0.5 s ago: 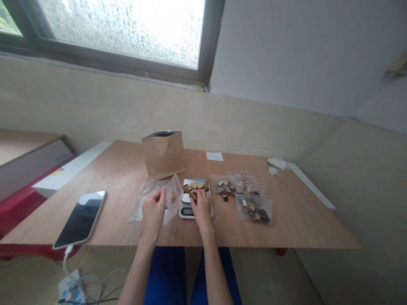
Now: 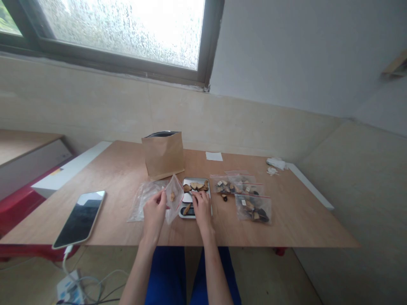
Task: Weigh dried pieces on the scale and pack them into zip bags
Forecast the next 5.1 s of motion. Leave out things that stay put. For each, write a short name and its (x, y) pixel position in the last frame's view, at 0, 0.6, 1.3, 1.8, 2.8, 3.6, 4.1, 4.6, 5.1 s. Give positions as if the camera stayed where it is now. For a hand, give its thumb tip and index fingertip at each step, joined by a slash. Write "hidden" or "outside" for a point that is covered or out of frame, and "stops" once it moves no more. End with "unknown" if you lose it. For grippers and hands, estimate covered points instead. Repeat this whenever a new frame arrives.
bunch of dried brown slices: (197, 186) (197, 186) (197, 186) (196, 186) (196, 191) (187, 190) (187, 188) (190, 189) (194, 182)
left hand: (167, 191)/(170, 193) (167, 193)/(170, 192) (166, 193)/(168, 189) (164, 193)/(166, 187) (167, 193)/(168, 188) (167, 194)/(169, 189) (159, 193)/(164, 193) (165, 192)/(169, 194) (170, 191)/(172, 194)
right hand: (195, 197)/(190, 193) (192, 195)/(187, 192) (192, 200)/(189, 193) (199, 189)/(197, 181) (207, 193)/(206, 193) (182, 192)/(176, 194) (190, 183)/(186, 178) (187, 190)/(187, 186) (192, 181)/(191, 177)

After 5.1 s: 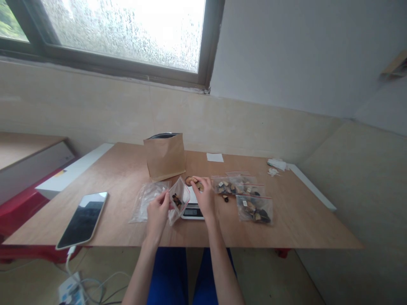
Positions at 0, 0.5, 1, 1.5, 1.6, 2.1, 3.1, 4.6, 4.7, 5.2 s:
clear zip bag with red seal: (177, 200) (179, 202) (179, 197) (175, 192) (180, 198) (191, 208) (198, 208) stops
bunch of dried brown slices: (195, 183) (189, 186) (177, 194) (183, 201) (184, 203) (191, 211) (197, 210) stops
left hand: (171, 192)/(174, 195) (173, 192)/(175, 202) (170, 191)/(173, 190) (174, 191)/(174, 185) (174, 191)/(177, 185) (176, 191)/(180, 192) (178, 195)/(180, 196) (183, 196)/(184, 198) (185, 196)/(186, 198) (189, 200)/(189, 201)
right hand: (193, 182)/(192, 178) (183, 181)/(182, 180) (194, 186)/(190, 185) (181, 202)/(179, 193) (187, 199)/(181, 195) (211, 196)/(200, 197) (224, 197)/(217, 199) (219, 198)/(215, 200) (219, 198)/(215, 200) (213, 199)/(209, 199)

